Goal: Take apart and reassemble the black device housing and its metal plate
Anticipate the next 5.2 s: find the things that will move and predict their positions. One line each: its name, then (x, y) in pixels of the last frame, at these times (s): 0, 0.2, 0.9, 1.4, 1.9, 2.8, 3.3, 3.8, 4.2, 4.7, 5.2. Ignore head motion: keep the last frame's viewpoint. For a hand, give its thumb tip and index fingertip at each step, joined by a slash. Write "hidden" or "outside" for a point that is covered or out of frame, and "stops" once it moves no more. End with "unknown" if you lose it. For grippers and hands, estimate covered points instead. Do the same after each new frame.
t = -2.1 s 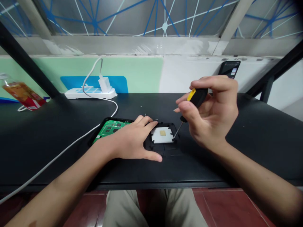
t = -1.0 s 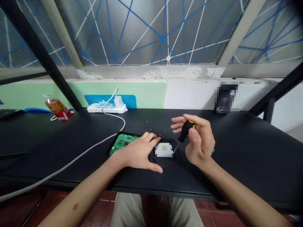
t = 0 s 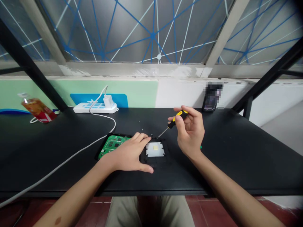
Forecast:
black and yellow screwdriver: (173, 122) (172, 119) (175, 119) (175, 120) (170, 121) (171, 121) (173, 121) (166, 128) (161, 129) stops
right hand: (176, 118)/(181, 107) (177, 114)/(182, 108) (181, 110)/(186, 108) (178, 111)/(184, 108) (174, 113)/(180, 110) (175, 112)/(181, 109) (178, 111)/(184, 108) (168, 121)/(173, 111) (161, 125)/(168, 113) (159, 125)/(167, 112) (159, 125)/(165, 113)

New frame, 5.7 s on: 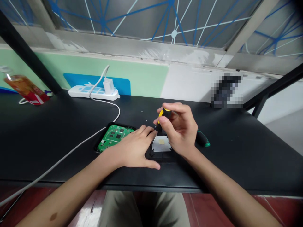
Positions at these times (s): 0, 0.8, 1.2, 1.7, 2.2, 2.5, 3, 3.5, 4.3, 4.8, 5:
right hand: (160, 119)/(163, 106) (167, 119)/(164, 110) (155, 122)/(165, 109) (168, 124)/(165, 114) (167, 121)/(167, 109) (158, 127)/(165, 115) (174, 122)/(168, 113) (163, 118)/(170, 110) (167, 120)/(164, 106) (158, 125)/(166, 110) (175, 122)/(172, 106)

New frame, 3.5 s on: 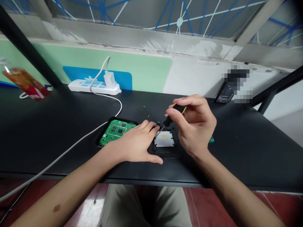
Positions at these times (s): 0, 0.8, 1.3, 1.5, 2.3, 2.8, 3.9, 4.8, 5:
right hand: (168, 111)/(176, 103) (172, 114)/(170, 98) (162, 119)/(172, 103) (181, 115)/(178, 98) (181, 116)/(179, 98) (184, 118)/(182, 102) (182, 117)/(180, 102) (183, 116)/(183, 100) (172, 119)/(177, 106)

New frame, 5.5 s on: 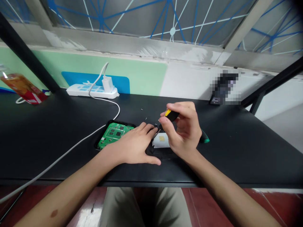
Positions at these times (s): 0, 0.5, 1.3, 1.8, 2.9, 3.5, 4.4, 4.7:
black and yellow screwdriver: (165, 119) (165, 119) (183, 107) (180, 107) (178, 106) (179, 107) (176, 123) (176, 122)
left hand: (160, 163)/(160, 131) (160, 163)/(160, 130) (160, 164)/(158, 130) (159, 163)/(158, 130) (154, 122)/(152, 118) (151, 122)/(150, 124) (155, 164)/(159, 133) (154, 160)/(158, 130)
right hand: (164, 121)/(169, 104) (163, 121)/(168, 101) (191, 97)/(197, 89) (187, 97)/(192, 92) (183, 97)/(189, 94) (184, 97)/(189, 92) (172, 116)/(172, 113) (167, 111)/(169, 106)

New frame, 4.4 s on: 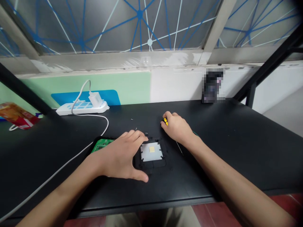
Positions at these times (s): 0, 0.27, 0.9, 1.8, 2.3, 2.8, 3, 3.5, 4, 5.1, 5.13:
black and yellow screwdriver: (169, 129) (167, 129) (161, 130) stops
silver metal plate with yellow pad: (151, 151) (151, 151) (148, 147) (147, 135) (145, 131) (144, 129) (144, 130) (145, 129) (145, 129) (146, 134) (146, 133)
left hand: (147, 180)/(149, 143) (146, 175)/(149, 139) (144, 173)/(147, 139) (144, 143)/(144, 128) (142, 138)/(143, 124) (140, 136)/(141, 122) (140, 136)/(140, 123) (141, 137)/(140, 122) (140, 137)/(140, 122) (147, 143)/(146, 125) (147, 143)/(145, 124)
right hand: (163, 121)/(164, 118) (155, 118)/(158, 112) (152, 161)/(149, 140) (151, 144)/(147, 127) (149, 142)/(147, 121) (151, 138)/(148, 120) (150, 138)/(148, 120) (151, 139)/(149, 121) (151, 139)/(149, 121) (145, 155)/(142, 118) (145, 155)/(143, 118)

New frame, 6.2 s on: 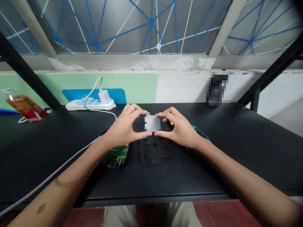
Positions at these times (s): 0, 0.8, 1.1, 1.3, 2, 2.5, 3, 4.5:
silver metal plate with yellow pad: (152, 124) (153, 124) (153, 126) (152, 129) (156, 124) (152, 125) (153, 125) (156, 143)
left hand: (150, 132)/(150, 116) (147, 132)/(146, 117) (148, 134)/(149, 119) (152, 137)/(151, 122) (156, 137)/(154, 118) (153, 133)/(155, 115) (148, 132)/(149, 119) (155, 153)/(151, 141)
right hand: (155, 134)/(155, 116) (156, 133)/(156, 116) (155, 138)/(155, 117) (153, 141)/(153, 120) (149, 145)/(150, 122) (151, 138)/(151, 121) (156, 136)/(156, 118) (160, 155)/(159, 138)

